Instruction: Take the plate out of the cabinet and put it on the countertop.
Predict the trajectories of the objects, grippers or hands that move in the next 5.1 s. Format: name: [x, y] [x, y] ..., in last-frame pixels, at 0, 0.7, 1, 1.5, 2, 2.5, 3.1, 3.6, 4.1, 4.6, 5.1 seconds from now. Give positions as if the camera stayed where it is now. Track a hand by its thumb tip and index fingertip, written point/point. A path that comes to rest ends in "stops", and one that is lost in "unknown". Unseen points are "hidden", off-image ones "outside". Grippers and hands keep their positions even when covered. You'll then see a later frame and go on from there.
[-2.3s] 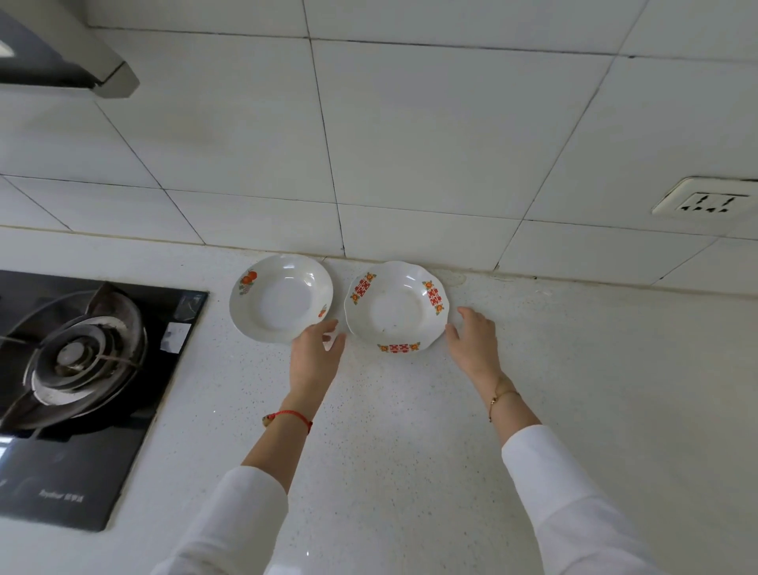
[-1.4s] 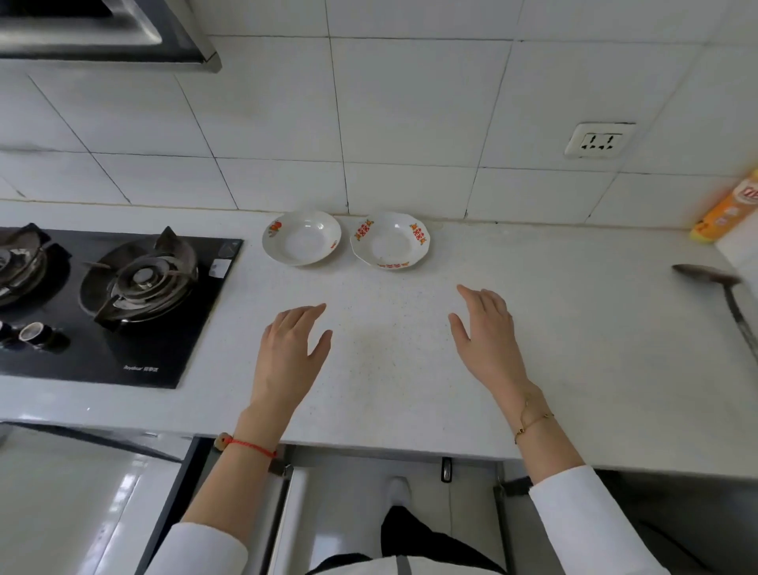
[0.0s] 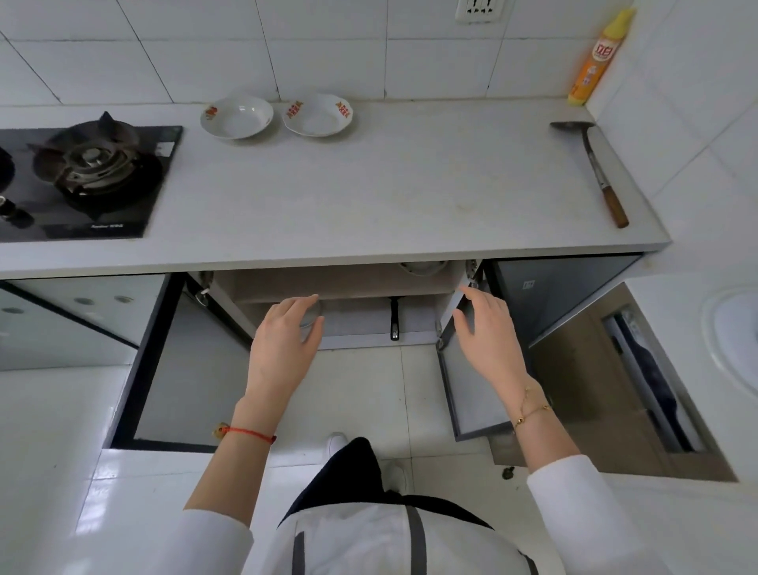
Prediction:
white scalloped plate with blue flowers: [422, 267] [422, 267] [422, 267] [422, 267] [418, 259] [418, 261] [394, 290] [377, 308] [362, 307] [360, 325] [373, 289]
left hand: [317, 318]/[314, 297] [367, 292]/[367, 282] [372, 291]/[372, 281] [379, 273]/[379, 266] [393, 255]/[386, 249] [396, 263]/[395, 262] [369, 296]/[369, 289] [352, 318]/[351, 309] [339, 324]/[339, 313] [333, 351]/[331, 336] [331, 322]/[329, 300]
right hand: [457, 310]/[464, 286] [437, 286]/[441, 274] [429, 288]/[434, 279] [433, 274]/[439, 270] [436, 264]/[444, 262] [435, 268]/[439, 267] [412, 296]/[416, 287] [400, 312]/[401, 300] [389, 315]/[390, 306] [395, 337]/[399, 336] [420, 308]/[427, 291]

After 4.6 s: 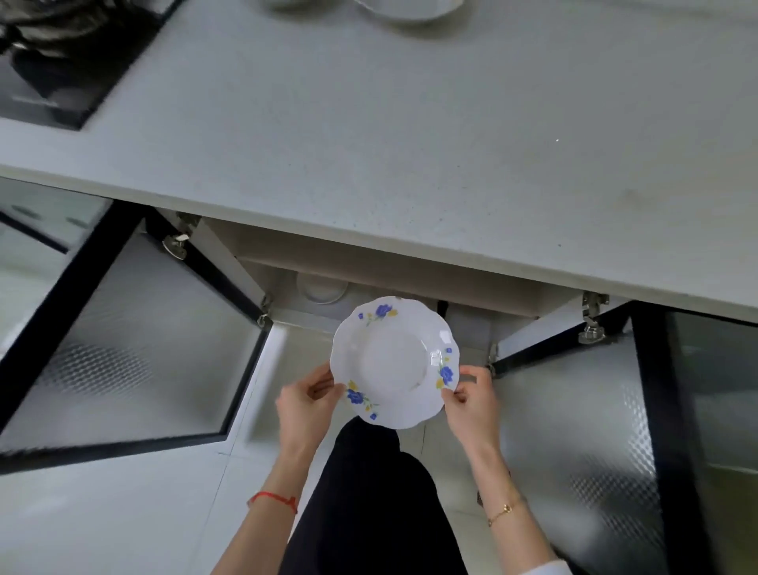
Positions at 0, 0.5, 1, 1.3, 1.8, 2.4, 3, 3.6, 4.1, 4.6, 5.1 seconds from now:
white scalloped plate with blue flowers: [394, 362] [451, 366] [524, 135] [562, 13] outside outside [539, 11] stops
left hand: [340, 391]/[344, 365] [329, 416]/[337, 362] [389, 177]/[404, 113] [436, 50]/outside outside outside [494, 19]/[488, 14] outside outside outside outside
right hand: [447, 390]/[452, 388] [547, 422]/[574, 386] [612, 223]/[655, 188] [642, 100]/[686, 71] [677, 25]/[704, 9] [623, 0]/outside [586, 29]/[600, 23] outside outside outside [339, 85]/[368, 22]

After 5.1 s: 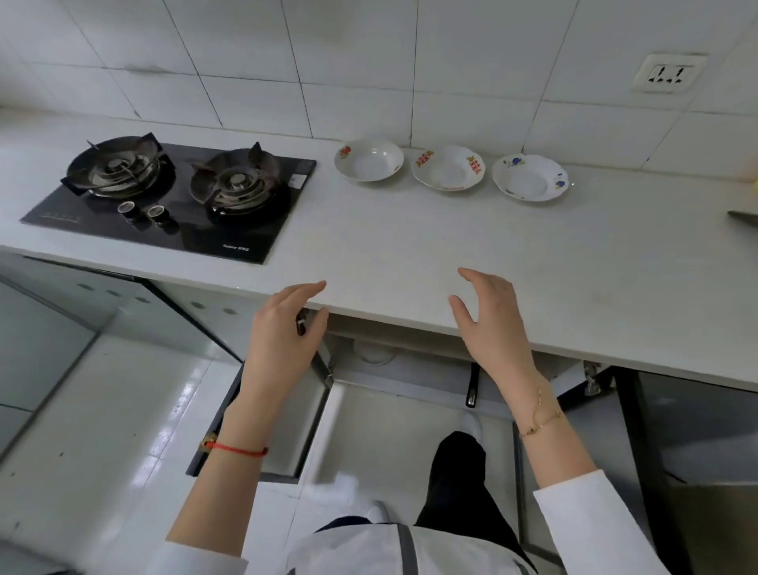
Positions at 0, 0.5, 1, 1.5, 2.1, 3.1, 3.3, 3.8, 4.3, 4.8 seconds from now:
white round plate with pink flowers: [374, 350] [374, 350] [374, 350] [374, 350] [374, 350] [370, 348] [369, 354] [356, 373] [352, 377] [344, 371]
left hand: [322, 313]/[323, 285] [279, 369]/[279, 341] [308, 378]/[307, 355] [332, 367]/[332, 358] [348, 362]/[345, 354] [358, 359]/[353, 350] [358, 367]/[351, 357] [348, 388]/[339, 375] [339, 393]/[330, 378] [335, 391]/[323, 375]
right hand: [455, 295]/[461, 269] [417, 348]/[422, 320] [416, 355]/[415, 335] [396, 359]/[397, 351] [386, 360]/[386, 356] [387, 353]/[388, 345] [387, 360]/[389, 351] [377, 376]/[376, 364] stops

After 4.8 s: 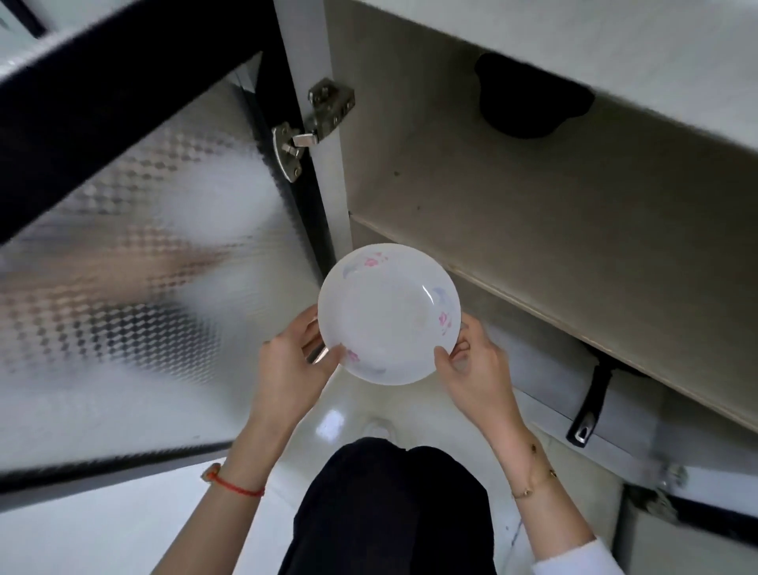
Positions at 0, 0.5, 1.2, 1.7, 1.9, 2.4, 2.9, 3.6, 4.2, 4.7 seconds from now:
white round plate with pink flowers: [388, 314] [361, 429] hidden hidden hidden hidden hidden outside outside outside
left hand: [351, 352]/[334, 305] outside/[73, 416] unknown
right hand: [440, 352]/[446, 318] outside/[601, 434] unknown

